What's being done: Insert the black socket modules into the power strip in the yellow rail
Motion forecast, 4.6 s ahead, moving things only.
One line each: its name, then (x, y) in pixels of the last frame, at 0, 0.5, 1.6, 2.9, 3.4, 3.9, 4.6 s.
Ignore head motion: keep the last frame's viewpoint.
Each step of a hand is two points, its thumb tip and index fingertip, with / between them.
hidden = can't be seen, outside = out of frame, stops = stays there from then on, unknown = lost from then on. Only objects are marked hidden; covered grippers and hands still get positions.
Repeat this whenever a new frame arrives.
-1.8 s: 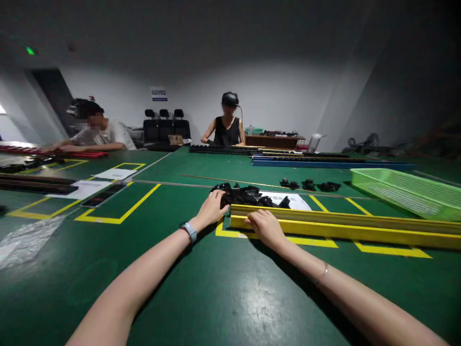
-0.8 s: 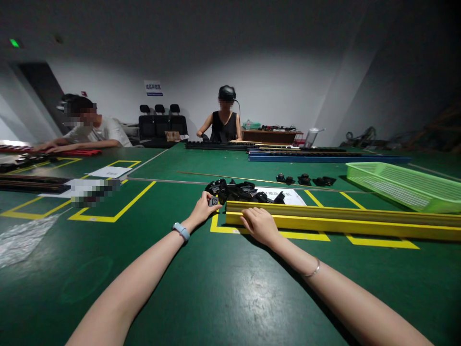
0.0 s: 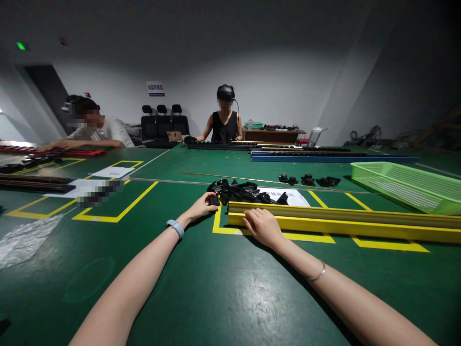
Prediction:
black socket module with square-marked face: (214, 201) (222, 204) (233, 209) (231, 209) (233, 208) (233, 209) (238, 206)
left hand: (217, 208)/(218, 195) (227, 210)/(226, 197) (238, 216)/(237, 201) (235, 216)/(236, 202) (237, 216)/(237, 199) (237, 209)/(234, 198) (252, 223)/(245, 203)
right hand: (245, 219)/(246, 217) (242, 219)/(249, 219) (253, 218)/(258, 219) stops

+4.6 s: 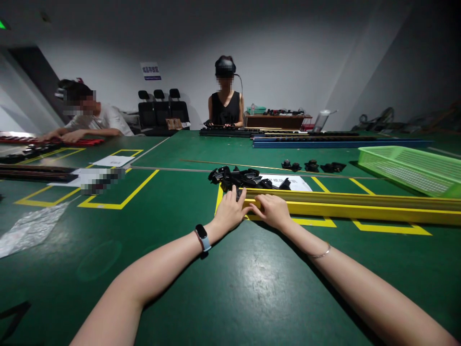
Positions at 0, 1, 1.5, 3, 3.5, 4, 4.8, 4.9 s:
black socket module with square-marked face: (239, 193) (249, 194) (247, 194) (251, 193) (250, 193) (251, 193) (255, 194) (256, 194)
left hand: (253, 209)/(247, 189) (247, 206)/(252, 195) (231, 196)/(232, 188) (238, 198)/(230, 188) unknown
right hand: (252, 204)/(258, 205) (254, 202)/(254, 198) (252, 207)/(244, 201) (253, 204)/(248, 198) (252, 205)/(247, 198) (252, 204)/(248, 198) (253, 202)/(251, 200) (254, 204)/(251, 203)

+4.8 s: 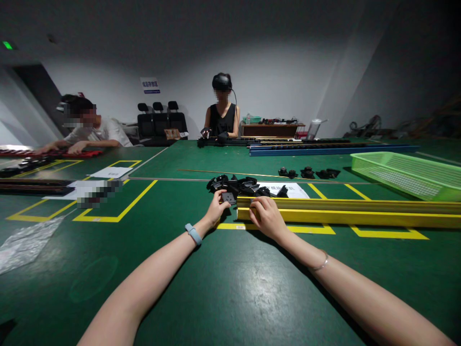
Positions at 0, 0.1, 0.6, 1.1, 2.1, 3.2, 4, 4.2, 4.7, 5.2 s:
black socket module with gray pinhole face: (228, 198) (228, 198) (229, 199) (231, 200) (231, 202) (232, 202) (232, 203) (234, 203) (240, 203) (243, 203)
left hand: (229, 205)/(227, 192) (229, 205)/(227, 192) (231, 205)/(229, 194) (234, 205)/(231, 195) (233, 202)/(231, 196) (236, 203)/(233, 198) (233, 201)/(236, 197) (237, 203)/(238, 196) (240, 208)/(239, 195) (241, 211)/(238, 196)
right hand: (252, 211)/(250, 208) (253, 212)/(250, 211) (244, 228)/(248, 232) stops

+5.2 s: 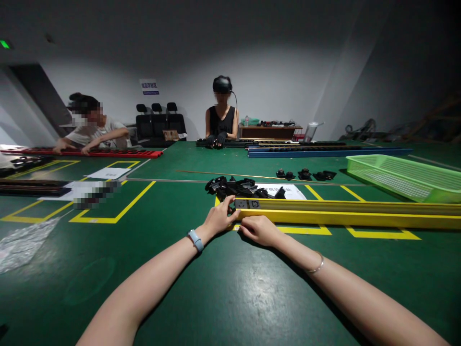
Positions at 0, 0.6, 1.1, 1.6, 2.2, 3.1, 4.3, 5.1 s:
black socket module with square-marked face: (255, 204) (255, 204) (255, 204) hidden hidden (272, 205) stops
black socket module with gray pinhole face: (241, 204) (243, 204) (244, 204) (245, 204) (246, 205) (247, 203) (258, 204) (259, 203)
left hand: (239, 212)/(237, 198) (240, 211)/(239, 201) (240, 212)/(239, 207) (241, 214)/(241, 207) (241, 214)/(241, 204) (241, 213)/(242, 205) (227, 202)/(226, 198) (229, 201)/(231, 204)
right hand: (242, 228)/(246, 232) (242, 228)/(246, 232) (251, 217)/(248, 211) (257, 222)/(252, 210) (259, 216)/(257, 207) (254, 228)/(246, 212) (258, 220)/(253, 208) (258, 219)/(254, 208)

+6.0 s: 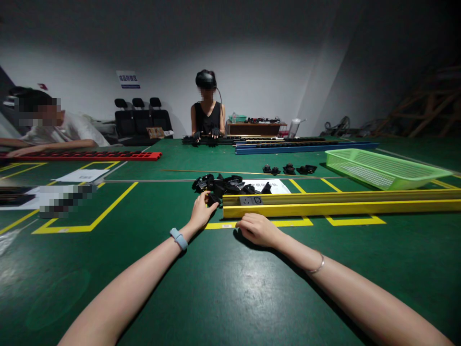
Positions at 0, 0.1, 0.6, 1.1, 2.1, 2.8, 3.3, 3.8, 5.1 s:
black socket module with ring-marked face: (212, 199) (212, 198) (216, 198) (217, 200) (218, 202) (218, 202) (218, 201) (226, 201) (233, 201)
left hand: (217, 203)/(211, 192) (216, 201)/(209, 192) (218, 203)/(216, 192) (218, 207)/(219, 194) (218, 208)/(220, 196) (219, 207)/(220, 193) (219, 201)/(218, 192) (222, 205)/(222, 193) (225, 208)/(230, 204)

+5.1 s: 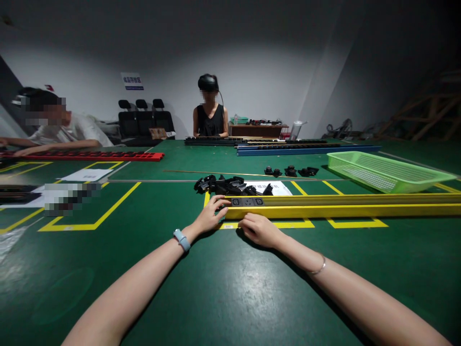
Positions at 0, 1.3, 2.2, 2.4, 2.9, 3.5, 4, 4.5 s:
black socket module with square-marked face: (259, 202) (258, 201) (258, 202) (258, 201) (264, 202) (268, 202) stops
left hand: (227, 209)/(232, 205) (228, 210)/(230, 208) (228, 210)/(228, 213) (230, 214)/(228, 214) stops
right hand: (244, 229)/(241, 230) (259, 212)/(252, 206) (259, 205)/(257, 207) (259, 205)/(258, 207) (265, 203)/(262, 206) (267, 202)/(263, 206) (247, 220)/(237, 209) (250, 217)/(242, 204)

